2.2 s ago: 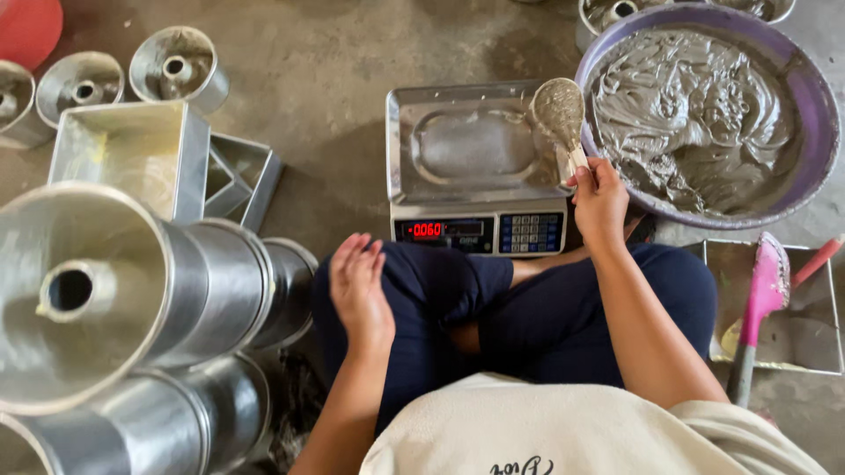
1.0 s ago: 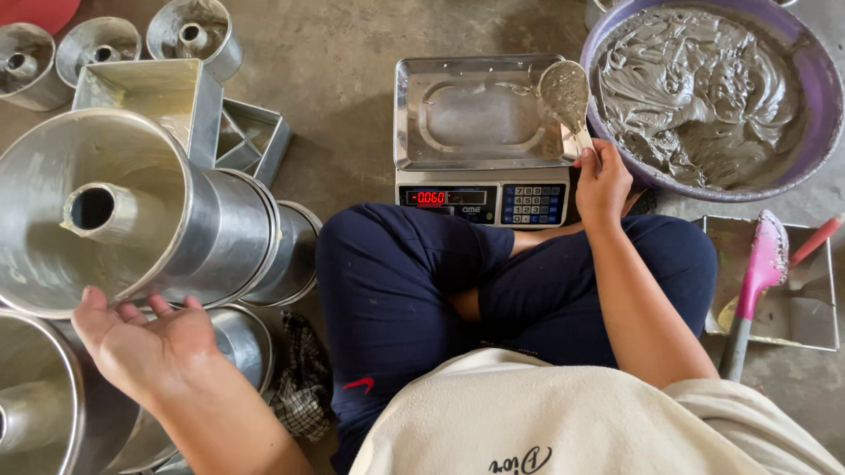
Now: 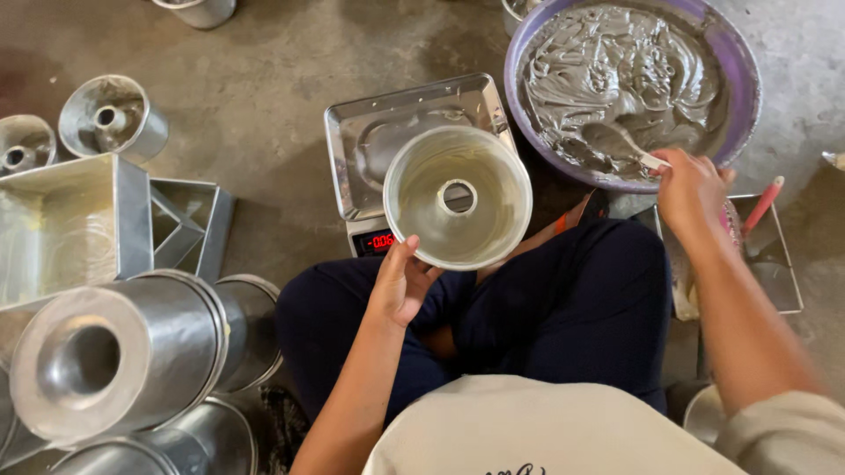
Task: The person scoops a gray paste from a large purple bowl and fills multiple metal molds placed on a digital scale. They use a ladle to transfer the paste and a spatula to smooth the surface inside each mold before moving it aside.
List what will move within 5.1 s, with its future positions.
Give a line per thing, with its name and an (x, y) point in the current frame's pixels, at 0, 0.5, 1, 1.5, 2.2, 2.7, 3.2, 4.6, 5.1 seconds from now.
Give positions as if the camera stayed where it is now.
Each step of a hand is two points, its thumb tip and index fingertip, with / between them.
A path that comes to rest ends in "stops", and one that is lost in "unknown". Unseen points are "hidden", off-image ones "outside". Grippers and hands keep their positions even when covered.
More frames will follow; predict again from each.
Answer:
round metal tube mold: (457, 198) (457, 184) (446, 179) (521, 155) (512, 174) (459, 178) (475, 170) (467, 172) (465, 159)
left hand: (414, 240)/(420, 224) (416, 223)/(416, 205) (414, 213)/(406, 198) (475, 172)/(473, 167) (467, 193)/(461, 186) (405, 210)/(417, 205) (432, 202)/(436, 196) (422, 210)/(428, 208) (431, 201)/(435, 198)
right hand: (669, 170)/(660, 161) (669, 142)/(666, 141) (610, 157)/(615, 155) (604, 75)/(595, 76) (623, 87)/(618, 90) (682, 150)/(681, 143) (615, 120)/(613, 118) (693, 147)/(684, 153) (608, 118)/(603, 125)

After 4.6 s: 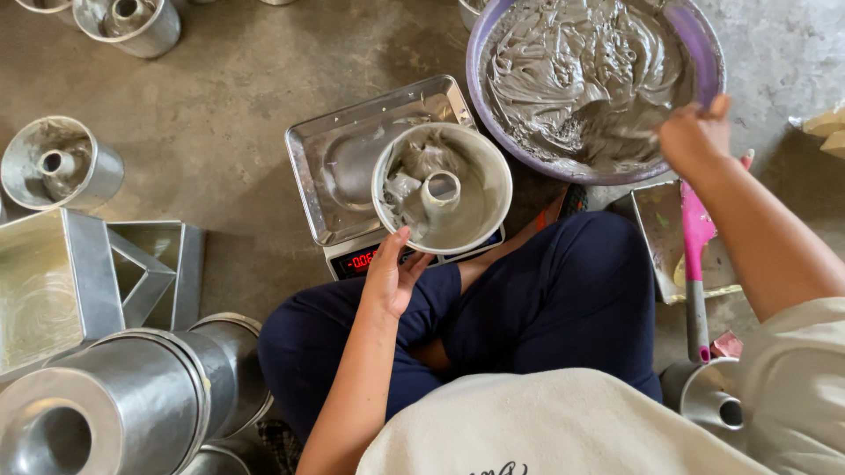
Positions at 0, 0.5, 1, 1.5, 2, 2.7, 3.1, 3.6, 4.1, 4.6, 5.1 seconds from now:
round metal tube mold: (442, 189) (439, 175) (435, 167) (402, 169) (402, 166) (402, 166) (418, 157) stops
left hand: (402, 232)/(409, 227) (410, 221)/(415, 215) (417, 217)/(418, 210) (390, 208)/(394, 205) (328, 248)/(322, 236) (348, 226)/(345, 214) (397, 214)/(397, 200) (362, 225)/(361, 210) (317, 239)/(317, 221) (340, 224)/(338, 209) (391, 196)/(380, 184)
right hand: (668, 136)/(660, 142) (580, 119)/(575, 126) (496, 105)/(505, 107) (501, 111)/(495, 98) (698, 173)/(684, 162) (582, 140)/(568, 132) (435, 176)/(426, 171) (540, 151)/(530, 146) (693, 183)/(677, 171) (595, 130)/(597, 125) (404, 146)/(408, 151)

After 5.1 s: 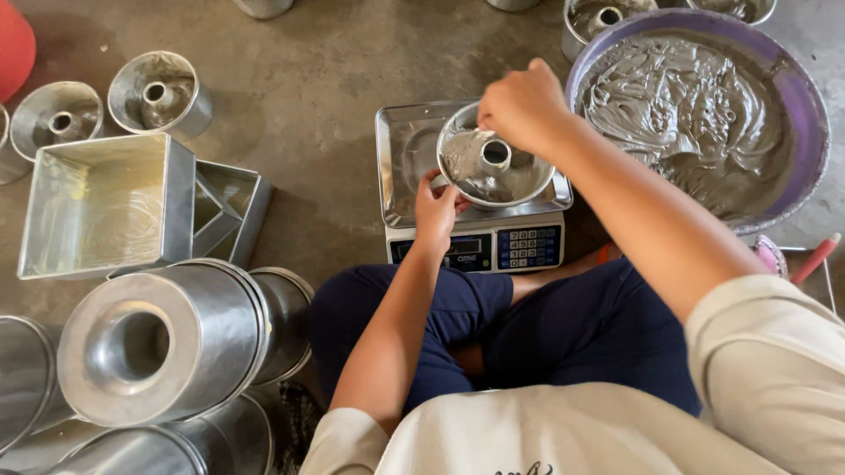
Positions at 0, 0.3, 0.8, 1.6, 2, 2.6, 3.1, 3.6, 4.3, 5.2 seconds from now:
round metal tube mold: (495, 156) (499, 158) (483, 156) (459, 164) (465, 164) (464, 163) (463, 159) (313, 65) (120, 80) (120, 80)
round metal tube mold: (154, 346) (154, 346) (154, 346) (154, 346) (154, 346) (154, 346) (154, 346) hidden hidden (157, 312)
left hand: (455, 185)/(445, 171) (442, 172)/(442, 160) (457, 204)/(446, 195) (408, 161)/(402, 155) (428, 196)/(419, 194) (414, 164)/(403, 158) (449, 201)/(430, 206) (313, 102)/(312, 102) (167, 86)/(178, 97) (192, 370)/(132, 410)
right hand: (485, 138)/(487, 143) (492, 151)/(488, 146) (508, 80)/(519, 62) (456, 110)/(459, 110) (501, 115)/(504, 115) (491, 120)/(489, 118) (559, 171)/(554, 156) (591, 145)/(587, 128) (572, 142)/(572, 121) (428, 188)/(423, 198)

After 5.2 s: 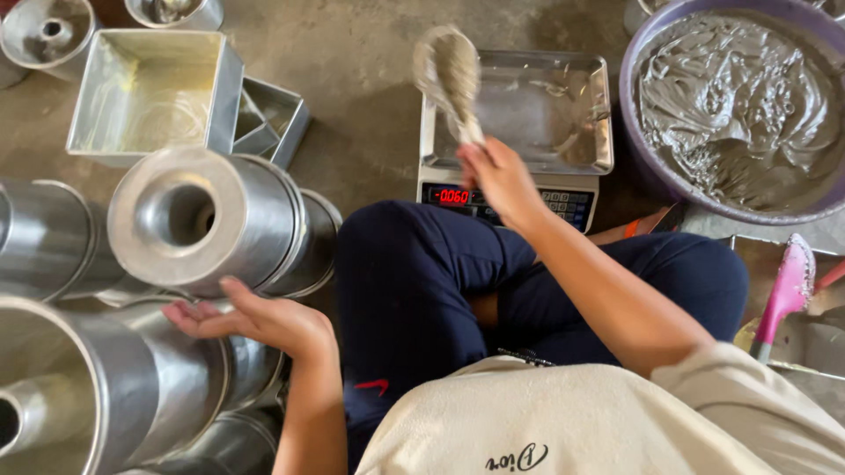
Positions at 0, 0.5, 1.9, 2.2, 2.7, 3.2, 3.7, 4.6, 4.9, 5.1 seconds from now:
round metal tube mold: (198, 220) (189, 210) (520, 186) (511, 174) (526, 157) (534, 159) (615, 169) (576, 162) (552, 154) (543, 151)
left hand: (225, 278)/(165, 307) (169, 249)/(125, 270) (451, 180)/(482, 168) (456, 165)/(476, 157) (482, 158)/(491, 154) (495, 167)/(489, 164) (572, 164)/(558, 162) (525, 172)/(528, 175) (503, 169)/(508, 172) (495, 168)/(501, 171)
right hand: (469, 148)/(462, 159) (249, 146)/(236, 145) (741, 166)/(729, 159) (796, 185)/(800, 176) (788, 172)/(766, 169) (676, 149)/(670, 158) (754, 108)/(747, 113) (765, 186)/(754, 185) (774, 183)/(758, 184) (724, 198)/(729, 200)

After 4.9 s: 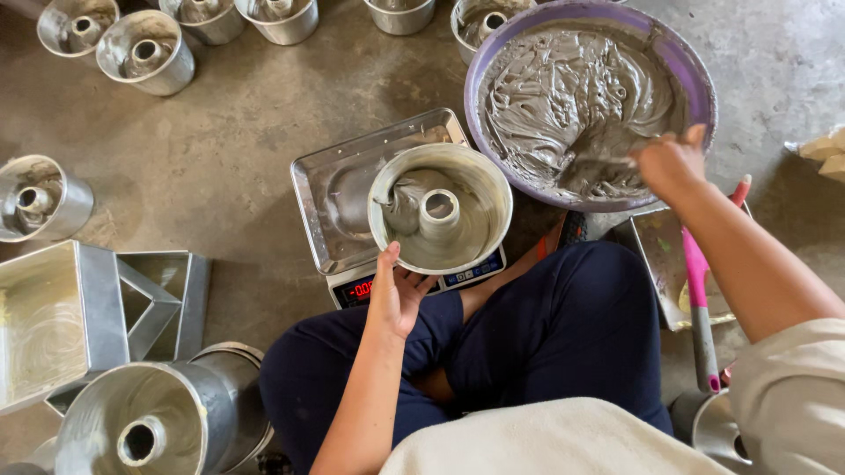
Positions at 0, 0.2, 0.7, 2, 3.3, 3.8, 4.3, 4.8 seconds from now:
round metal tube mold: (440, 208) (432, 208) (463, 196) (428, 202) (408, 192) (402, 186) stops
left hand: (392, 247)/(407, 240) (387, 247)/(401, 240) (423, 238)/(426, 233) (391, 249)/(398, 245) (396, 233)/(399, 231) (373, 270)/(365, 256) (335, 272)/(329, 258) (350, 245)/(344, 233)
right hand: (643, 156)/(632, 161) (610, 183)/(616, 181) (596, 121)/(594, 113) (661, 156)/(655, 160) (471, 157)/(463, 169) (680, 190)/(662, 167) (660, 199)/(664, 201) (579, 175)/(566, 164)

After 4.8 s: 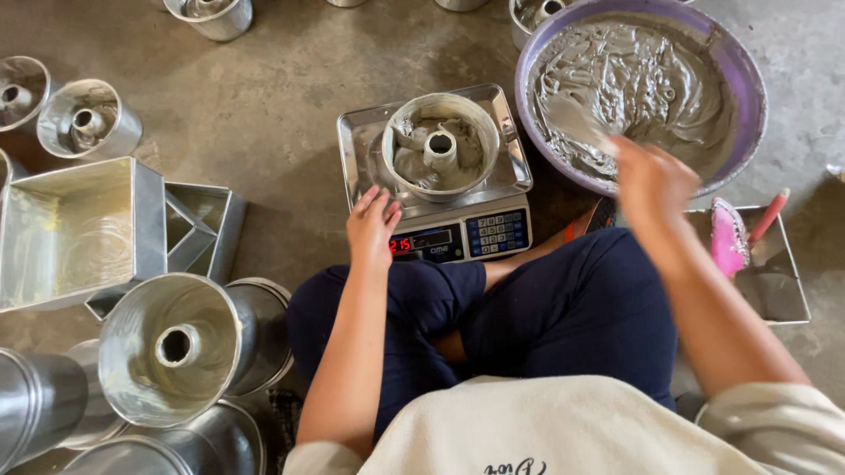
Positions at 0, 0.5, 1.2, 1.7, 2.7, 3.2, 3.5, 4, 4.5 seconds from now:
round metal tube mold: (440, 146) (456, 141) (458, 140) (457, 147) (439, 150) (429, 154) stops
left hand: (384, 199)/(379, 188) (442, 192)/(432, 184) (408, 202)/(403, 188) (419, 183)/(415, 178) (406, 196)/(401, 195) (413, 209)/(408, 206) (377, 157)/(368, 152) (378, 159)/(366, 152) (384, 160)/(370, 153)
right hand: (626, 154)/(615, 141) (471, 172)/(465, 168) (643, 130)/(643, 125) (454, 134)/(455, 134) (439, 86)/(438, 71) (446, 86)/(460, 85) (426, 100)/(432, 99) (430, 108)/(431, 106) (446, 115)/(447, 116)

